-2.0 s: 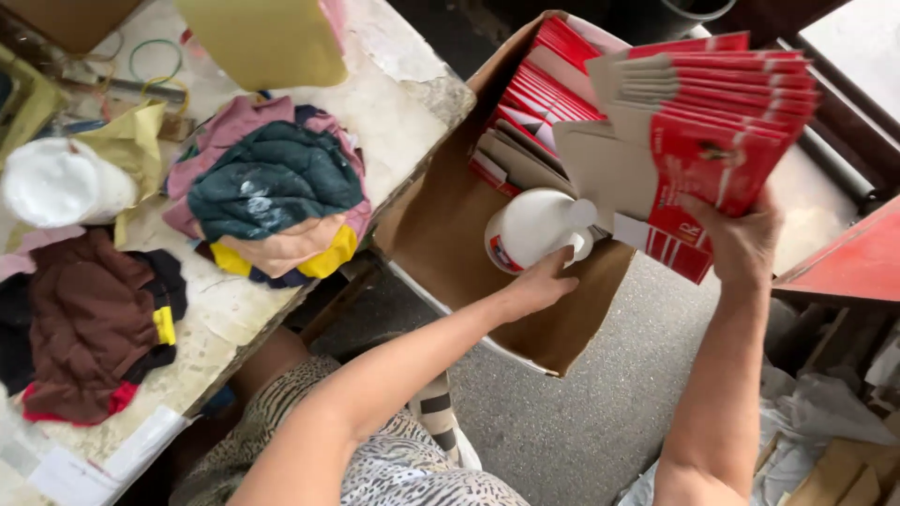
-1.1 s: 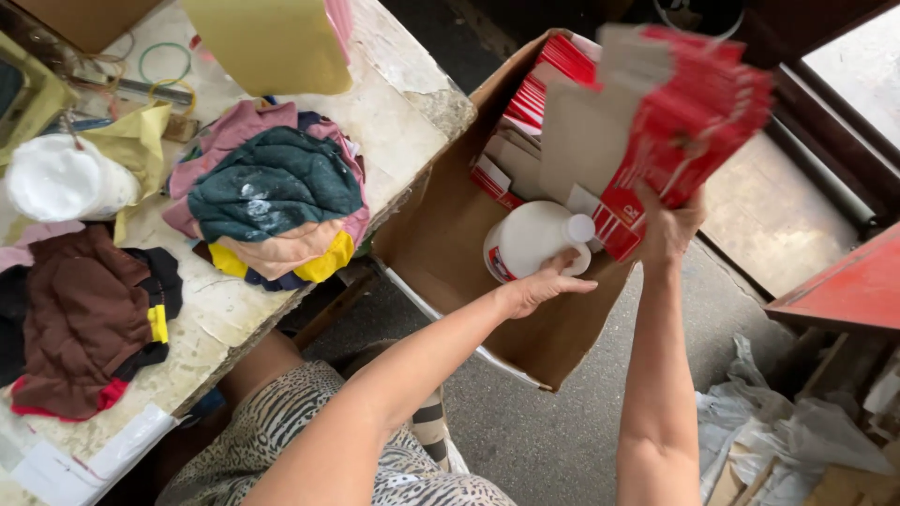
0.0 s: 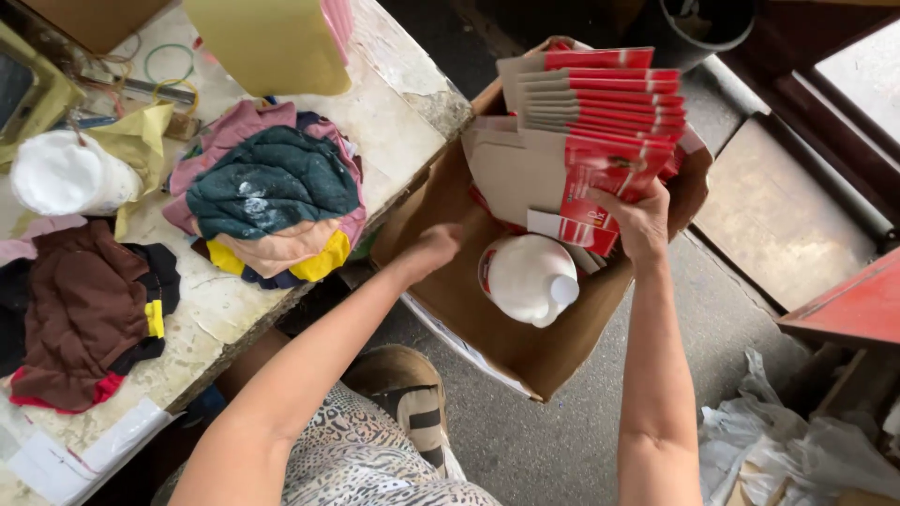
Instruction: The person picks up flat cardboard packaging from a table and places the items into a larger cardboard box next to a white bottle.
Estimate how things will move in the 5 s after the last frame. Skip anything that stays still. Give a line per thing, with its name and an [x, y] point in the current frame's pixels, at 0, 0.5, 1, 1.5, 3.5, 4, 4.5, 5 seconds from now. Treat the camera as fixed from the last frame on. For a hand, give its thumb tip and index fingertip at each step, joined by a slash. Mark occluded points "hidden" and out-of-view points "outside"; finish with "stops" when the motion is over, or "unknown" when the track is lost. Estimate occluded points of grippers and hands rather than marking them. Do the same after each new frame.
stack of flat red cartons: [584, 145] [554, 157] [557, 154] [545, 193] hidden hidden hidden hidden
left hand: [451, 240]/[458, 227] [460, 240]/[465, 220] [451, 259]/[455, 240] [459, 270]/[463, 248] outside outside outside outside
right hand: [600, 189]/[615, 173] [578, 187]/[601, 123] [586, 182]/[610, 115] [548, 227]/[566, 163] outside outside outside outside

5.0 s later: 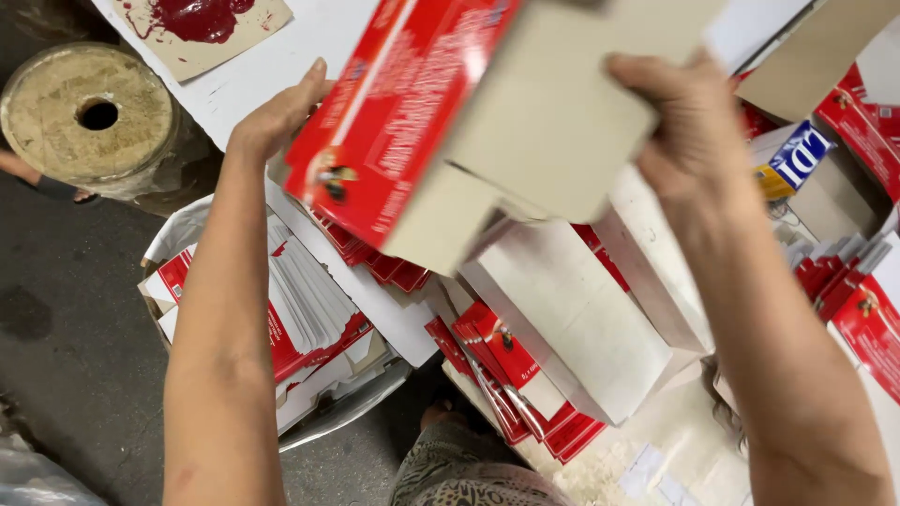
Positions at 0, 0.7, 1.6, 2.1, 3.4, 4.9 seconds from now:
stack of flat red cartons: [485, 119] outside outside outside outside outside
left hand: [319, 60]/[335, 85] [702, 495]/[726, 396] [734, 491]/[738, 445] [732, 487]/[720, 441] [699, 493]/[702, 464] outside/[676, 463]
right hand: [622, 62]/[621, 24] outside outside outside outside outside

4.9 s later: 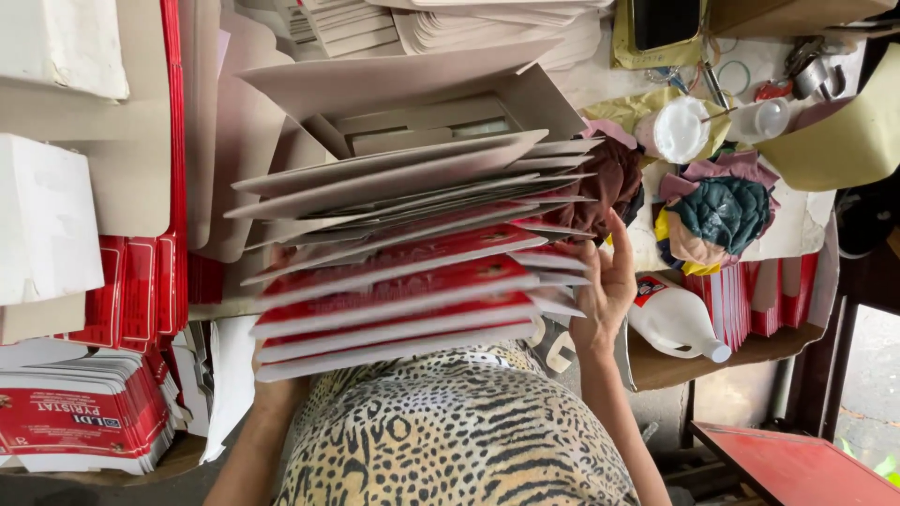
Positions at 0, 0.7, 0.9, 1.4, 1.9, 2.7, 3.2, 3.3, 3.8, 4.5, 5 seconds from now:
stack of flat red cartons: [415, 232] [410, 222] [408, 201] [415, 228] [425, 294] [336, 280] [620, 325] [666, 355] [779, 315] [738, 309] [759, 299]
left hand: [327, 319]/[295, 275] [245, 317]/[249, 243] [233, 328]/[241, 244] [292, 271]/[199, 157] [309, 412]/[302, 289] [277, 375]/[248, 353] [500, 416]/[503, 395] [566, 449]/[572, 429] [814, 377]/[861, 373] [802, 345]/[807, 335] [790, 286]/[863, 269]
right hand: [591, 245]/[615, 211] [597, 251]/[614, 214] [615, 246]/[632, 193] [536, 208]/[567, 127] [635, 267]/[586, 218] [587, 252]/[614, 223] [697, 478]/[668, 426] [742, 490]/[713, 426] [778, 376]/[810, 400] [803, 375]/[894, 375] [817, 338]/[880, 311]

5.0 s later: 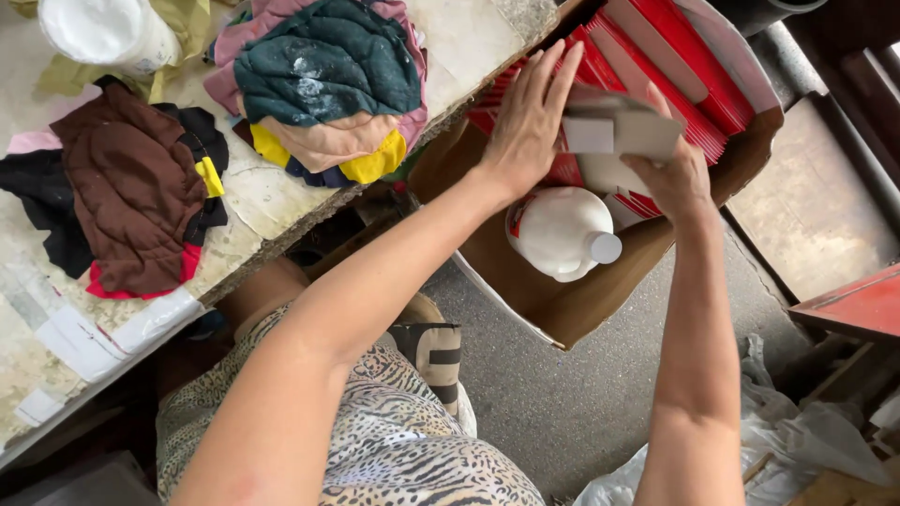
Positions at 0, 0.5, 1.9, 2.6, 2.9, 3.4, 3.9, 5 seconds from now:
stack of flat red cartons: [584, 138] [587, 143] [574, 165] [583, 140] [563, 155] [563, 143] [563, 143] hidden
left hand: [538, 112]/[576, 47] [554, 158]/[581, 78] [570, 155]/[572, 150] [526, 166]/[539, 109] [487, 195]/[488, 146] [407, 289]/[420, 257] outside outside
right hand: [622, 155]/[661, 86] [613, 155]/[605, 91] [640, 163]/[682, 87] [629, 151]/[640, 135] [558, 172]/[583, 90] [631, 121]/[657, 58] unknown

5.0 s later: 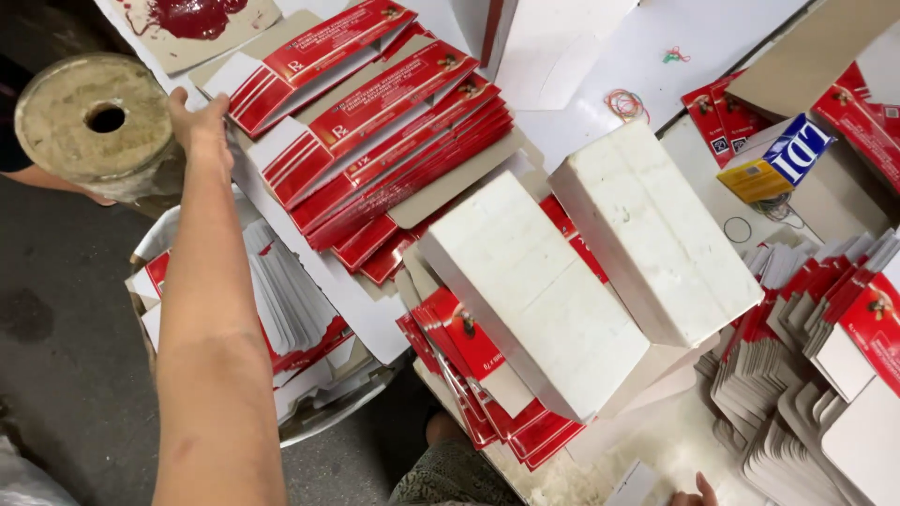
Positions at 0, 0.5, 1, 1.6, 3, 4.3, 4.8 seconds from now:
stack of flat red cartons: [373, 119] [359, 107] [388, 144] [385, 146] [385, 155] [665, 253] [241, 195]
left hand: [221, 93]/[186, 88] [225, 121]/[221, 117] [228, 163]/[223, 149] [251, 103]/[259, 104] [305, 152]/[275, 143] [501, 125]/[512, 82] [65, 284]/[117, 261]

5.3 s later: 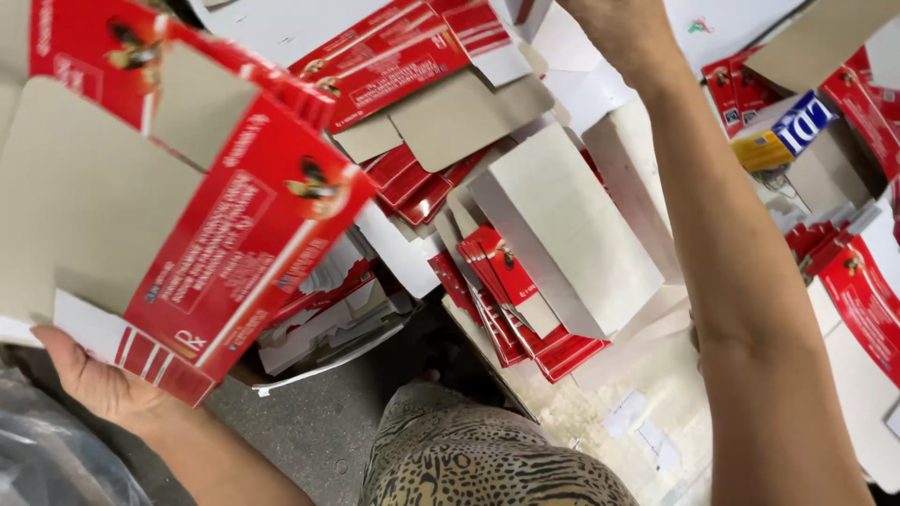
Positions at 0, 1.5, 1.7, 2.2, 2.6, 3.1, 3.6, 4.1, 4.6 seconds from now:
stack of flat red cartons: [176, 197] [727, 441] [715, 435] [731, 422] [718, 422] [723, 401] [736, 391] [752, 389] [758, 379]
left hand: [42, 331]/[68, 308] [711, 357]/[714, 324] [704, 351]/[711, 325] [680, 352]/[678, 319] [661, 334]/[655, 311] [656, 338]/[658, 322] [674, 344]/[671, 321] [670, 366]/[659, 339] [664, 360]/[659, 337]
right hand: outside/[587, 15] outside/[851, 502] outside/[826, 503] outside outside outside outside stops

